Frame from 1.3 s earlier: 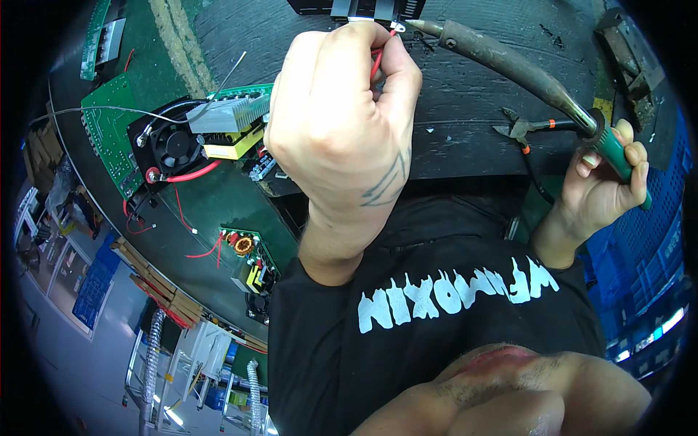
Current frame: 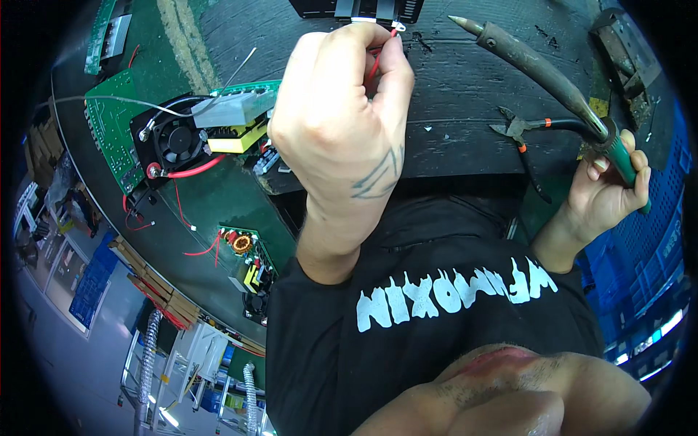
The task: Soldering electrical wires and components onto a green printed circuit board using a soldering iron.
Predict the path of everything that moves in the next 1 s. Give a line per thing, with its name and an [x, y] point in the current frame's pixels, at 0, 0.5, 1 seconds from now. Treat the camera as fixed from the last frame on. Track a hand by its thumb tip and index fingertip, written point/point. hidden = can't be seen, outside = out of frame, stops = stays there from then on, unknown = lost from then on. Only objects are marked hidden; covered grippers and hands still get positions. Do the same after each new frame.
soldering iron with green handle: [554, 87] [592, 99] [636, 144]
green circuit board with heatsink and yellow transformer: [244, 124] [281, 159] [288, 198]
thin red wire: [376, 61] [362, 87] hidden
left hand: [387, 45]/[380, 34] [242, 137]/[220, 123] [218, 201]/[189, 203]
right hand: [646, 177]/[631, 159] [657, 185]/[646, 162] [661, 218]/[655, 202]

